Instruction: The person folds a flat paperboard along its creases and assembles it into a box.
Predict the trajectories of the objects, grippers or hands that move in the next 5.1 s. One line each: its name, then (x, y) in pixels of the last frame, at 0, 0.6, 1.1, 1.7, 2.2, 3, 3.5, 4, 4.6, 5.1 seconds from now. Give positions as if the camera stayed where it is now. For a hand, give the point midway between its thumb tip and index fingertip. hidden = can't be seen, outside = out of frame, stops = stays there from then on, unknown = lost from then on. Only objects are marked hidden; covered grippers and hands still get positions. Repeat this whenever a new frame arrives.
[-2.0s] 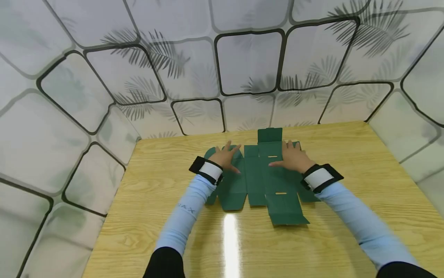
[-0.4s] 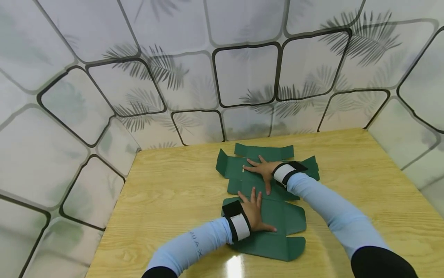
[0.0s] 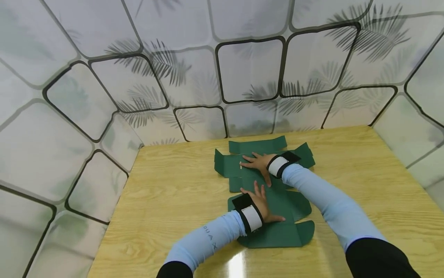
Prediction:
dark green paperboard box: (267, 191) (265, 186) (266, 186) (262, 180) (261, 175) (263, 178) (262, 179) (259, 180) stops
right hand: (252, 175) (249, 140) (253, 140) (251, 144) (254, 145) (256, 143) (255, 145) stops

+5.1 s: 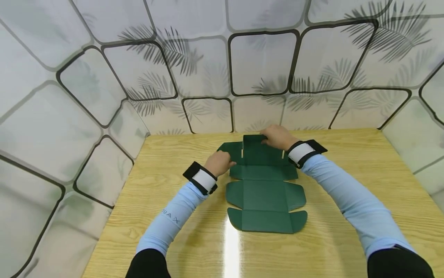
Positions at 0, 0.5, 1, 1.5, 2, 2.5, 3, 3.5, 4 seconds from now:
dark green paperboard box: (263, 177) (264, 178) (265, 177) (265, 180) (268, 183) stops
left hand: (232, 166) (241, 176) (258, 188) (254, 178) (217, 143) (226, 154) (248, 158) (249, 159) (245, 159)
right hand: (262, 143) (262, 143) (261, 142) (263, 143) (264, 147) (260, 154) stops

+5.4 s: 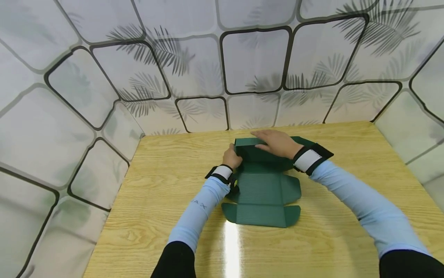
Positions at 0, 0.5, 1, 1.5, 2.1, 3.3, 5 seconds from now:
right hand: (255, 139) (287, 127) (271, 141) (265, 140) (268, 140) (274, 164) (287, 140)

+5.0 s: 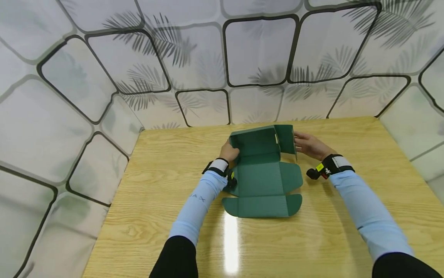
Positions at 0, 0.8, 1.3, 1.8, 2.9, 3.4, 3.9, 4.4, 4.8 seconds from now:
dark green paperboard box: (261, 167) (261, 170) (261, 169) (258, 170) (241, 187) (249, 171) (258, 160) stops
left hand: (235, 143) (236, 144) (237, 145) (237, 143) (251, 155) (236, 128) (217, 132) (224, 131) (235, 131)
right hand: (291, 136) (274, 141) (278, 141) (275, 136) (279, 166) (284, 193) (251, 199) unknown

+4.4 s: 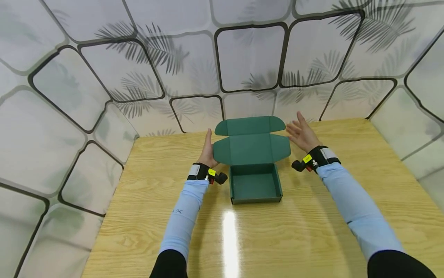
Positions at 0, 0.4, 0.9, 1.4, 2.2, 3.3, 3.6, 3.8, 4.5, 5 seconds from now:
dark green paperboard box: (253, 164) (254, 162) (254, 157) (255, 159) (256, 180) (258, 179) (258, 178) (258, 178) (259, 176) (260, 155)
left hand: (219, 135) (230, 135) (238, 137) (239, 152) (229, 176) (247, 169) (243, 164) (235, 158) (234, 164) (236, 153)

